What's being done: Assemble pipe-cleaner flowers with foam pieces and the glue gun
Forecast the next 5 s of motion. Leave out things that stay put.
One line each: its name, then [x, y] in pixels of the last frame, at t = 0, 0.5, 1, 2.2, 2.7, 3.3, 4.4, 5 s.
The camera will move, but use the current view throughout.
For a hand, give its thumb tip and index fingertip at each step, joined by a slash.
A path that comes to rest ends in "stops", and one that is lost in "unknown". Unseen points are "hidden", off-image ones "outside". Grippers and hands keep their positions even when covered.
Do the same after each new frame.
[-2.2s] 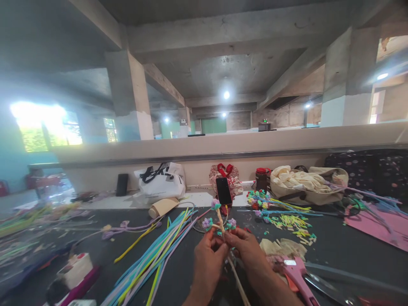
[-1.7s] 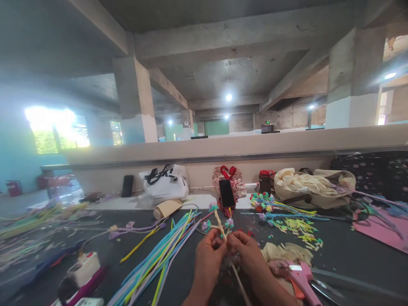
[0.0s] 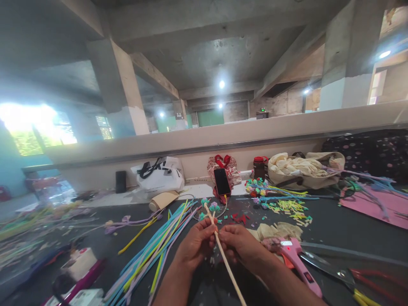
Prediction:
pipe-cleaner flower sprig with beige stem: [218, 241] [222, 238] [221, 227] [213, 225] [215, 231] [217, 226] [213, 223] [211, 224]
right hand: [218, 235]/[220, 245] [221, 230]/[228, 241] [221, 227]/[220, 234] [227, 235]/[222, 235] [220, 234]/[225, 246] [223, 228]/[223, 236] [224, 223]/[229, 234] [223, 230]/[220, 230]

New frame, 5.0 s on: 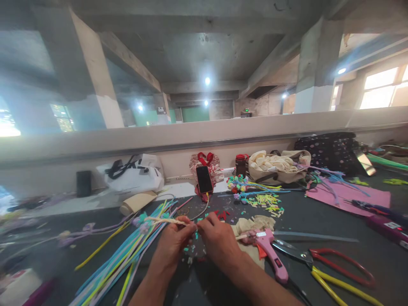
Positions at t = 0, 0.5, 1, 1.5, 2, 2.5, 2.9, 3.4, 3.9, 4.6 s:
left hand: [198, 224]/[189, 224] [195, 227]/[189, 224] [195, 225]/[187, 224] [196, 230]/[188, 226] [197, 227]/[187, 224] [192, 228]/[183, 224] [194, 228]/[187, 226] [199, 228]/[193, 229] [194, 225]/[189, 226] [200, 233]/[195, 230]
right hand: [201, 229]/[198, 229] [198, 231]/[204, 239] [197, 238]/[198, 229] [199, 232]/[203, 241] [199, 230]/[200, 231] [198, 231]/[197, 237] [198, 231]/[202, 239] [198, 233]/[205, 243] [200, 238]/[198, 237] [200, 235]/[204, 244]

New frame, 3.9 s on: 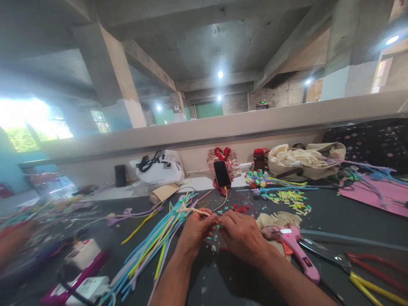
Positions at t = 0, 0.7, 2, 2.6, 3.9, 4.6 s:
left hand: [217, 215]/[212, 216] [224, 223]/[218, 220] [219, 219]/[212, 215] [220, 221]/[215, 217] [215, 214]/[209, 213] [213, 213]/[206, 212]
right hand: [223, 227]/[221, 227] [223, 225]/[227, 233] [223, 224]/[223, 229] [221, 221]/[226, 233] [221, 227]/[220, 217] [229, 224]/[219, 221]

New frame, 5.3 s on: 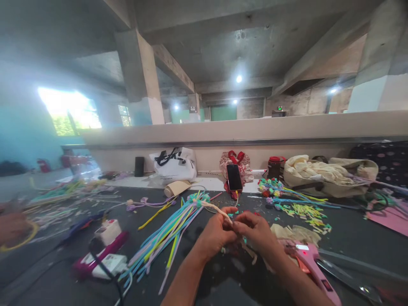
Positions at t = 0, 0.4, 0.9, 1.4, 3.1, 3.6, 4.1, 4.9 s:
pipe-cleaner flower sprig with beige stem: [227, 218] [228, 212] [225, 209] [223, 227] [253, 224] [253, 224] [247, 231] [236, 225]
left hand: [239, 239]/[238, 213] [232, 218]/[231, 210] [220, 198]/[222, 197] [224, 203]/[228, 197] [260, 247]/[265, 267] unknown
right hand: [235, 223]/[236, 226] [239, 219]/[237, 224] [233, 218]/[238, 236] [244, 208]/[237, 217] [251, 207]/[253, 217] [253, 207]/[256, 216] [243, 219]/[250, 230] [234, 224]/[237, 234]

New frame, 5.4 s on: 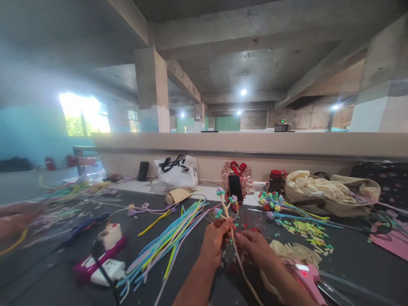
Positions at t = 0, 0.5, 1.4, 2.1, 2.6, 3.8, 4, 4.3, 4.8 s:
pipe-cleaner flower sprig with beige stem: [234, 240] [246, 240] [247, 239] [250, 243] [247, 239] [238, 233] [239, 233] [243, 235] [245, 240]
left hand: [235, 221]/[232, 225] [249, 233]/[246, 238] [247, 230]/[242, 227] [239, 226]/[244, 227] [241, 229]/[241, 227] [236, 222]/[236, 226] [237, 223]/[236, 226] [243, 226]/[245, 227] [244, 230]/[246, 233]
right hand: [235, 235]/[240, 247] [244, 226]/[244, 231] [245, 225]/[245, 230] [246, 231]/[246, 237] [243, 228]/[243, 236] [236, 232]/[237, 241] [237, 231]/[239, 244] [244, 225]/[243, 227] [245, 226]/[245, 228]

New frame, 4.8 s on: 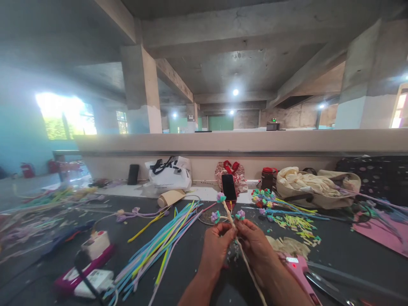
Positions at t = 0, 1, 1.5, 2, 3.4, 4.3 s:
pipe-cleaner flower sprig with beige stem: [237, 238] [222, 235] [212, 237] [224, 241] [278, 194] [277, 195]
left hand: [236, 228]/[238, 231] [222, 219]/[220, 223] [209, 214]/[207, 219] [214, 215]/[214, 220] [250, 250]/[252, 259] [250, 255]/[255, 261]
right hand: [237, 225]/[237, 226] [222, 237]/[220, 251] [221, 260]/[224, 283] [260, 265]/[255, 271] [282, 197]/[282, 194] [280, 196]/[281, 196]

